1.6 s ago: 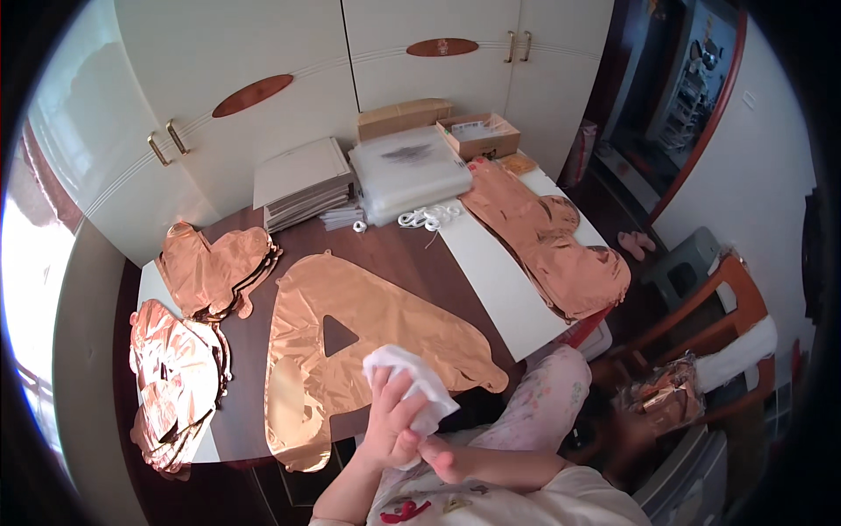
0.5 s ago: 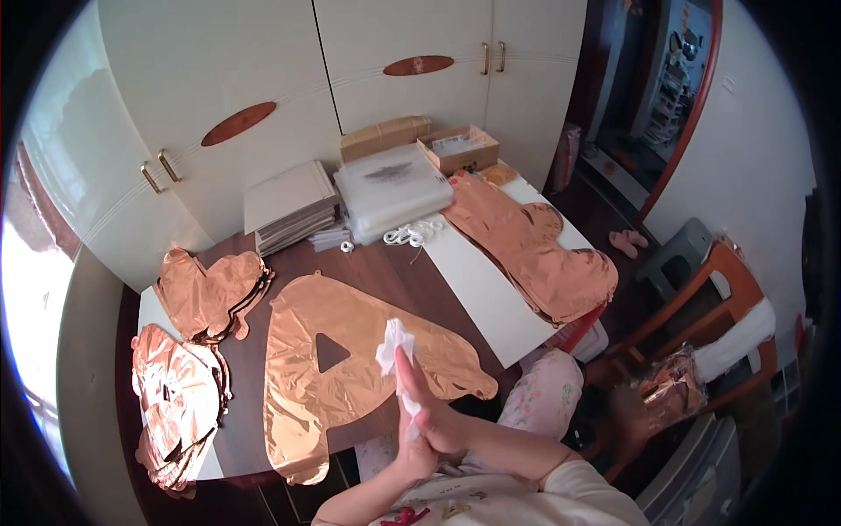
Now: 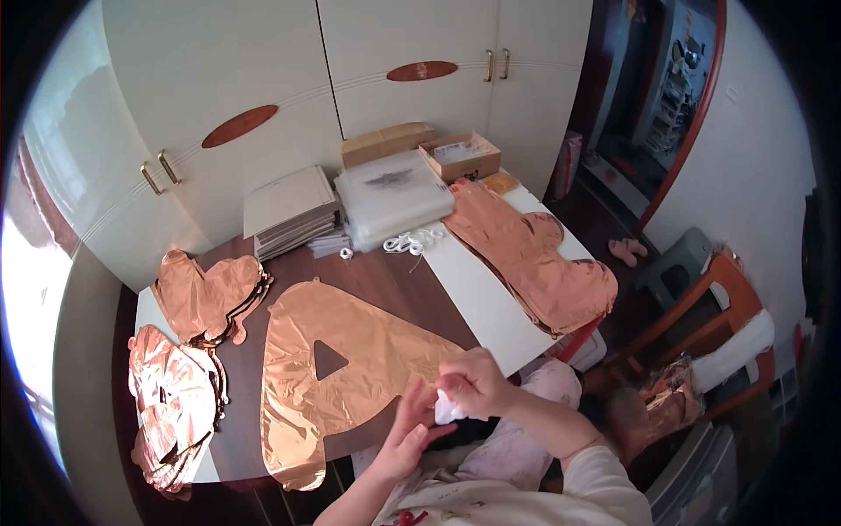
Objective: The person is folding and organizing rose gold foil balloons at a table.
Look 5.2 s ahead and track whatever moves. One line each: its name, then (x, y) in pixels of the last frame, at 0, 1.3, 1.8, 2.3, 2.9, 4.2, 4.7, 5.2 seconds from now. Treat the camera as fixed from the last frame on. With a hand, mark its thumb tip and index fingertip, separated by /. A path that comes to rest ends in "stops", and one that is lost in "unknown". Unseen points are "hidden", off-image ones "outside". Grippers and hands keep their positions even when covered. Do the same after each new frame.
white tissue: (448, 406) (519, 197) stops
rose gold letter foil balloon: (528, 259) (528, 259) (528, 259) (528, 259) (525, 248) (358, 366) (358, 354) (358, 355)
left hand: (424, 423)/(421, 382) (322, 398)/(348, 376) (450, 400)/(422, 342) (313, 353)/(288, 318) (323, 377)/(311, 346) (341, 368)/(330, 328) (344, 354)/(325, 313) (346, 353)/(328, 316)
right hand: (434, 382)/(450, 389) (535, 169)/(522, 166) (448, 309)/(378, 289) (398, 433)/(361, 394) (515, 253)/(516, 250) (417, 355)/(411, 329) (415, 344)/(405, 319) (415, 345)/(405, 323)

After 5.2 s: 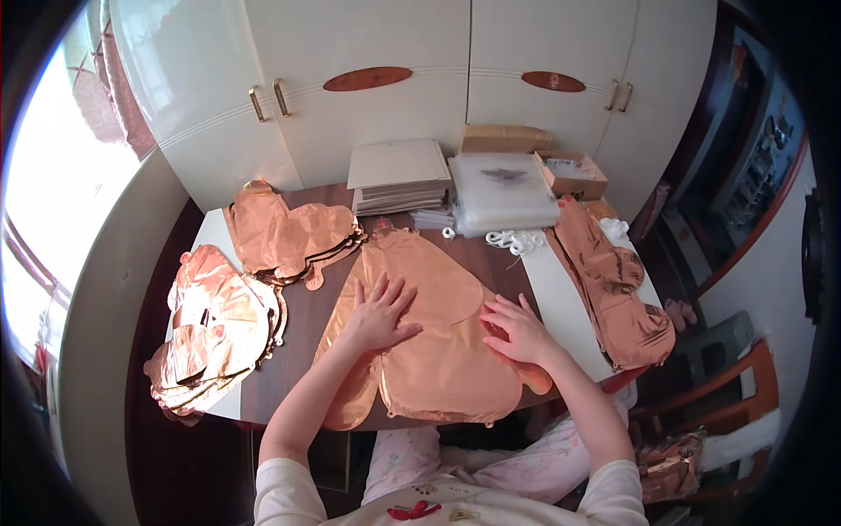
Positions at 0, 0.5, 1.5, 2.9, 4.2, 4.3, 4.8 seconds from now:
rose gold letter L foil balloon: (286, 233) (286, 233) (286, 233) (287, 232) (285, 238) (295, 254) (354, 290)
left hand: (419, 329)/(412, 288) (424, 330)/(416, 289) (344, 273)/(338, 249) (272, 282)/(271, 270) (250, 251)/(288, 257) (254, 251)/(290, 257) (322, 273)/(326, 267)
right hand: (488, 341)/(485, 316) (490, 339)/(486, 312) (420, 303)/(411, 282) (285, 259)/(275, 246) (330, 259)/(324, 255) (339, 270)/(332, 264) (423, 354)/(414, 344)

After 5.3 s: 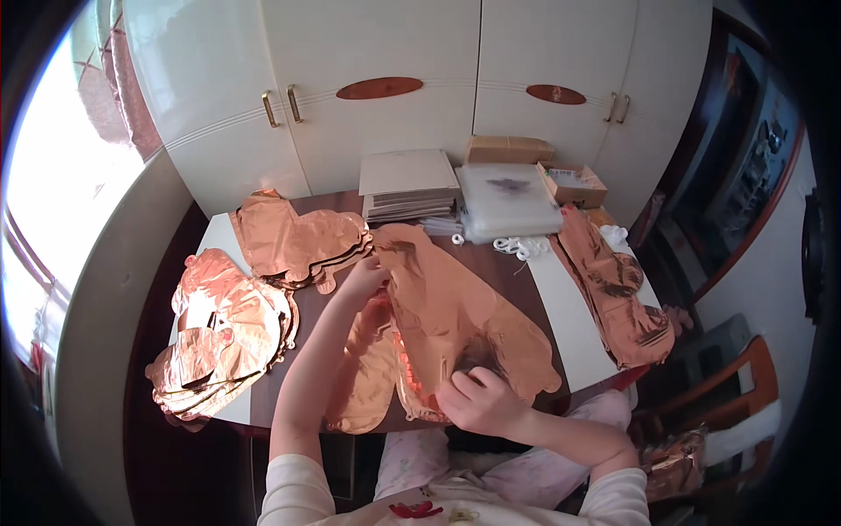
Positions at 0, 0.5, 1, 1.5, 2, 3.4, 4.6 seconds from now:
rose gold letter L foil balloon: (453, 317) (447, 339) stops
left hand: (388, 272)/(393, 264) (388, 285)/(379, 258) (385, 290)/(378, 256) (381, 314)/(384, 286) (387, 323)/(391, 299) (412, 362)/(417, 307) (413, 362)/(424, 315)
right hand: (451, 397)/(452, 392) (456, 334)/(455, 321) (454, 309)/(453, 292) (458, 306)/(457, 293) (459, 310)/(456, 294) (474, 297)/(484, 284) (461, 318)/(447, 301)

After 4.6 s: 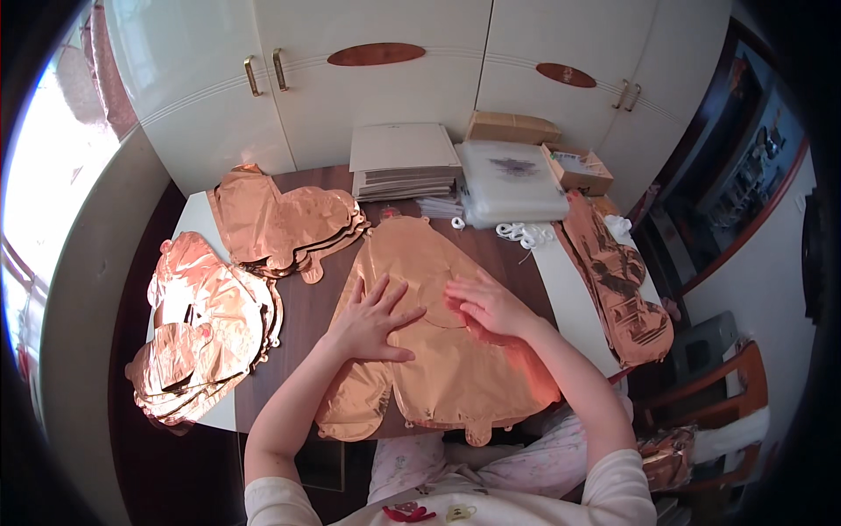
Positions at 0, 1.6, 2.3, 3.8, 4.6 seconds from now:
left hand: (410, 357)/(423, 306) (443, 355)/(458, 305) unknown
right hand: (462, 309)/(448, 291) (461, 335)/(446, 288) (522, 372)/(541, 346) (415, 434)/(415, 415) (475, 401)/(475, 354)

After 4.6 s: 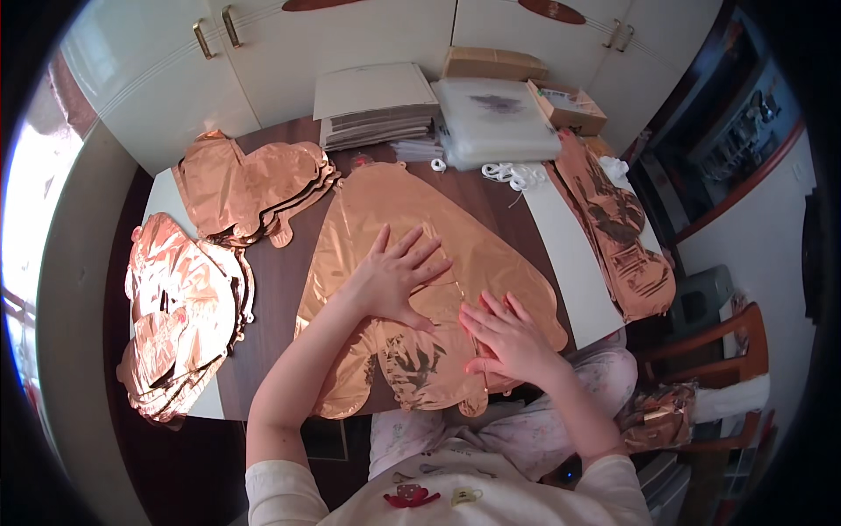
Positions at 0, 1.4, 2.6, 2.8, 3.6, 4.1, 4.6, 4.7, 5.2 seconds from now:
rose gold letter A foil balloon: (344, 256) (344, 256) (344, 256) (344, 256) (344, 256) (344, 256) (414, 265) (419, 265) (440, 275)
left hand: (428, 329)/(450, 256) (430, 328)/(449, 257) (428, 323)/(451, 258) (427, 336)/(444, 276) (440, 346)/(442, 281) unknown
right hand: (470, 363)/(466, 311) (434, 388)/(442, 365) (470, 394)/(453, 306) (469, 392)/(451, 305) (463, 383)/(451, 305) (473, 388)/(459, 312) (523, 295)/(538, 256) (526, 294)/(538, 257) (546, 302)/(548, 301)

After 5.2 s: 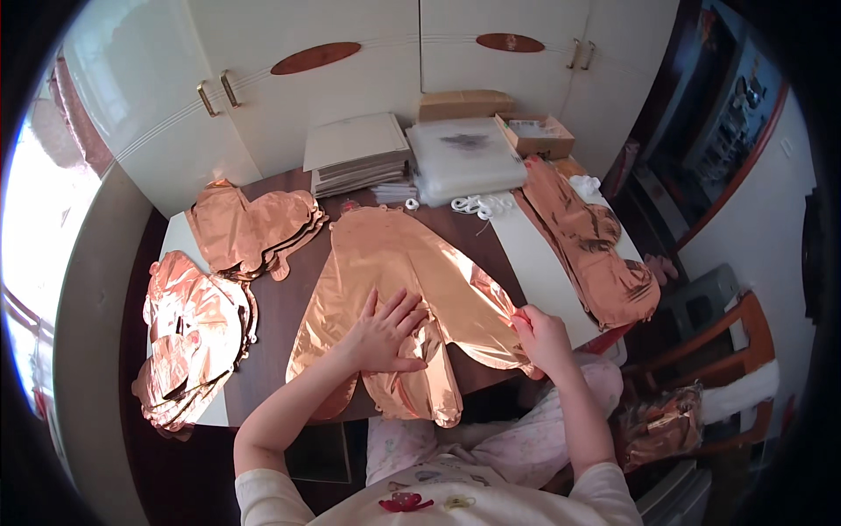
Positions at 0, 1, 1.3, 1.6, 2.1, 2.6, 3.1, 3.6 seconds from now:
rose gold letter A foil balloon: (388, 289) (404, 304) (409, 303) (400, 310) (407, 305) (405, 303) stops
left hand: (424, 366)/(423, 307) (424, 324)/(424, 302) (422, 317)/(422, 286) (404, 322)/(416, 301) (403, 333)/(417, 312) (404, 339)/(421, 315) (401, 340)/(422, 316) (433, 329)/(441, 300)
right hand: (515, 317)/(519, 316) (422, 362)/(427, 360) (398, 383)/(402, 372) (473, 337)/(463, 324) (477, 344)/(455, 337) (470, 347)/(457, 330) (456, 346)/(448, 321) (458, 346)/(450, 320)

